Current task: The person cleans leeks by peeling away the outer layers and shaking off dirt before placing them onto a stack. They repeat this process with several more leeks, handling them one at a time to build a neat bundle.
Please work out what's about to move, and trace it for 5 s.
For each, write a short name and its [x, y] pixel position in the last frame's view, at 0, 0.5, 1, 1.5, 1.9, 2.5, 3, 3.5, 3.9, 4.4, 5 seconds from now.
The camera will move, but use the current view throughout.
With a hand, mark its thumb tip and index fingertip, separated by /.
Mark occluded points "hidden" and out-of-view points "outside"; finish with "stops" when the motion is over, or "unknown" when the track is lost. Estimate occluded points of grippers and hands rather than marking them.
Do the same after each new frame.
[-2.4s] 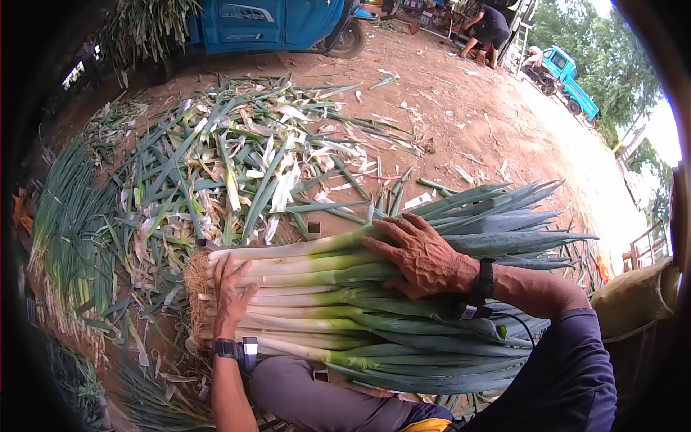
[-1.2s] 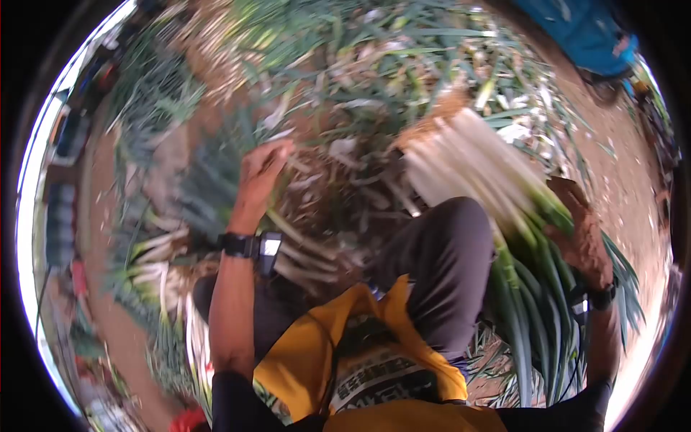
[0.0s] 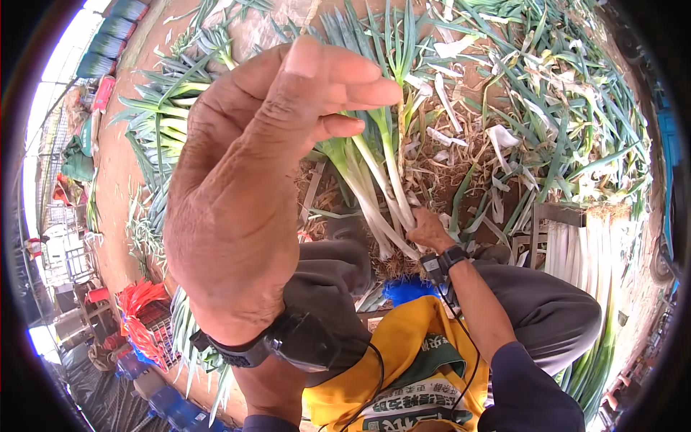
pair of long leeks: [380, 162] [381, 163] [463, 131] [466, 202] [419, 119] [376, 108] [380, 104] [394, 156] [317, 123] [297, 150] [258, 83]
left hand: [283, 49]/[352, 65] [345, 44]/[388, 72] [346, 57]/[351, 89] [427, 56]/[468, 63] [458, 42]/[468, 47] [318, 15]/[370, 13] [348, 19]/[386, 18] [263, 23]/[307, 10] [147, 44]/[196, 16] [130, 61]/[168, 50] [153, 51]/[198, 44]
right hand: [410, 229]/[412, 223] [401, 235]/[407, 225] [498, 269]/[482, 242] [474, 381]/[469, 358] [509, 305]/[539, 281] [543, 288]/[552, 281] [524, 286]/[539, 286] [543, 317]/[546, 317] [547, 307]/[569, 277] [454, 352]/[458, 328] [434, 342]/[453, 278]

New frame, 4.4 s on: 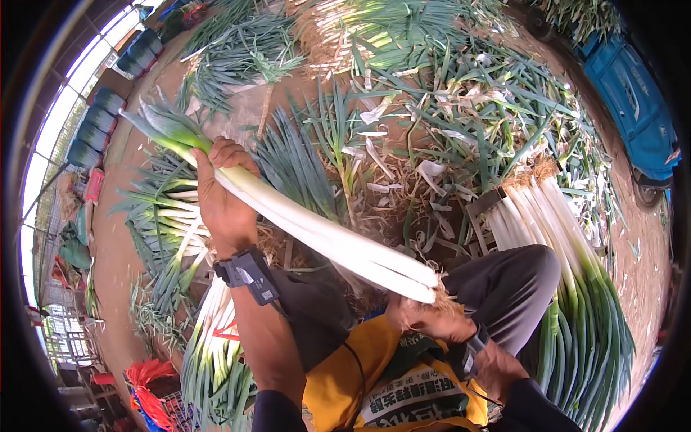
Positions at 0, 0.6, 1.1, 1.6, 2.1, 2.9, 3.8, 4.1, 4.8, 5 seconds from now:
pair of long leeks: [259, 194] [210, 172] [283, 161] [438, 141] [439, 140] [341, 74] [309, 163] [313, 153] [608, 54] hidden
left hand: [191, 150]/[208, 148] [207, 148]/[221, 147] [340, 145]/[356, 129] [406, 211]/[418, 220] [415, 190]/[385, 165] [324, 139]/[349, 142] [267, 132]/[335, 127] [253, 133]/[335, 139] [276, 124]/[323, 135] [312, 118]/[348, 137]
right hand: [394, 307]/[390, 289] [377, 306]/[376, 258] [451, 139]/[417, 128] [574, 128]/[539, 104] [489, 81]/[453, 53] [354, 204]/[376, 133] [346, 256]/[356, 186] [340, 263]/[356, 192] unknown

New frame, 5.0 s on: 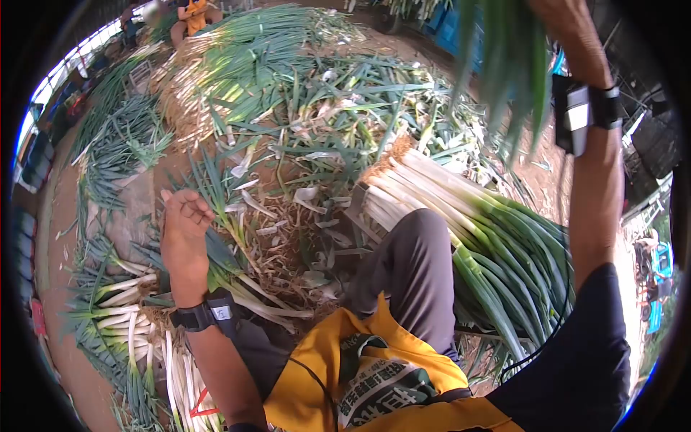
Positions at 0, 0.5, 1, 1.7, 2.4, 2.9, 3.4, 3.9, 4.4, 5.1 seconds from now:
pair of long leeks: [507, 54] [500, 204] [483, 211] [489, 212] [485, 218] [478, 208] stops
left hand: [165, 194]/[194, 198] [277, 176]/[292, 192] [388, 191]/[385, 196] [424, 189]/[425, 167] [426, 187]/[420, 165] [423, 187]/[419, 165] [425, 186]/[420, 164] [428, 186]/[421, 164] [427, 187]/[419, 165] [248, 198]/[249, 203]

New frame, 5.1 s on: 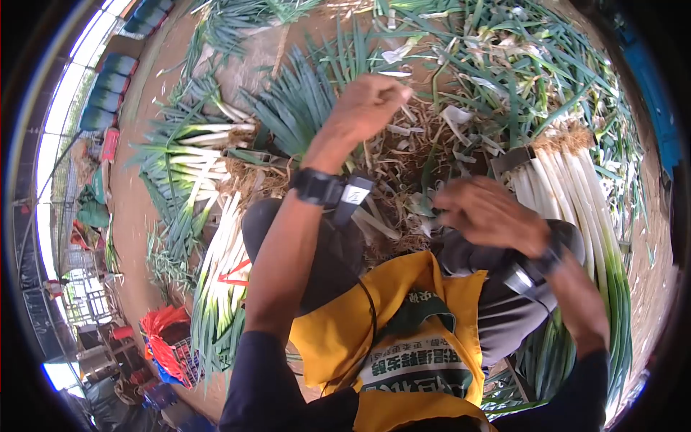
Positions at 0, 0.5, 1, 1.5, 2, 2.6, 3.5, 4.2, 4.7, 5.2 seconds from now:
single thick leek: hidden [264, 157] [292, 156] [180, 128] [219, 155] [229, 178] [305, 131] [582, 218] [625, 233] hidden
small bunch of leafy leeks: hidden [269, 146] [318, 154] [280, 150] [335, 127] [390, 120] [394, 156] [407, 160] stops
left hand: [410, 94]/[405, 99] [263, 96]/[257, 95] [255, 93]/[260, 96] [262, 86]/[266, 106] [325, 104]/[348, 109] [377, 120]/[383, 118] [342, 101]/[351, 103] [493, 192]/[475, 149] [491, 201]/[489, 167] [510, 188]/[508, 128]
right hand: [450, 220]/[446, 206] [367, 226]/[373, 219] [360, 229]/[367, 216] [344, 202]/[344, 197] [372, 242]/[352, 210] [405, 258]/[404, 232] [378, 219]/[400, 162] [671, 184]/[630, 143] [501, 196]/[514, 163] unknown

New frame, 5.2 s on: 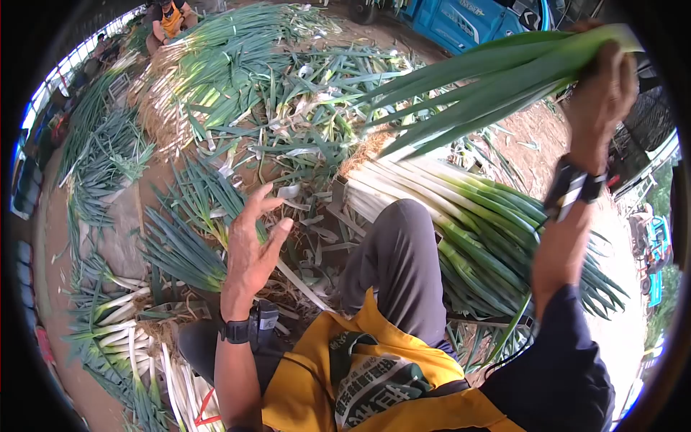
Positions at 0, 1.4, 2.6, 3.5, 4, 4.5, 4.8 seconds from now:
single thick leek: [572, 59] [465, 202] [465, 204] [465, 204] hidden hidden hidden
left hand: [291, 220]/[272, 188] [341, 213]/[340, 202] [396, 193]/[386, 159] [366, 188]/[351, 158] [223, 224]/[216, 212] [188, 258]/[171, 243] [183, 258]/[167, 247]
right hand: [608, 38]/[589, 17] [457, 206]/[450, 188] [492, 244]/[487, 208] [483, 250]/[486, 207] [307, 252]/[298, 238] [301, 292]/[305, 283] [283, 285]/[290, 285]

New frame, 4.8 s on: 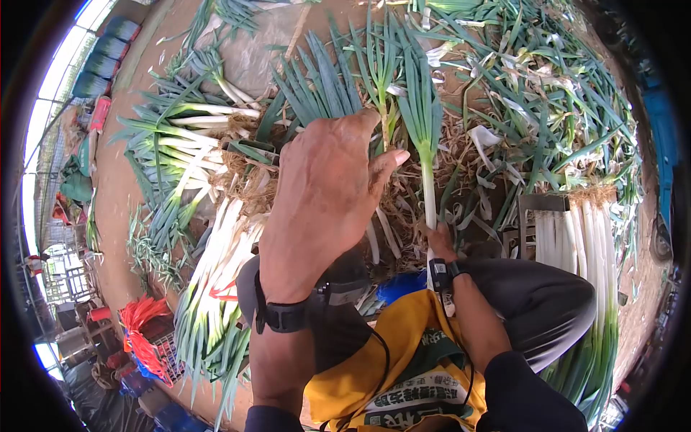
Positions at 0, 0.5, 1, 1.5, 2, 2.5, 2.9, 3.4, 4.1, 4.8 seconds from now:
small bunch of leafy leeks: [428, 173] [402, 125] [361, 172] [359, 174] [414, 132] [429, 154] [431, 172] [410, 149] [407, 144] [353, 130]
left hand: [394, 163]/[377, 122] [379, 157]/[353, 131] [340, 182]/[319, 142] [352, 179]/[326, 141] [386, 128]/[350, 122] [441, 114]/[441, 138] [451, 116]/[436, 126] [434, 100]/[420, 101] [430, 99]/[412, 95] [318, 67]/[310, 72]
right hand: [420, 226]/[424, 229] [397, 198]/[404, 194] [371, 218]/[380, 205] [374, 226]/[380, 221] [435, 232]/[425, 201] [442, 312]/[432, 281] [453, 317]/[447, 280] [462, 322]/[477, 296] [488, 301]/[491, 290] [503, 309]/[504, 286]

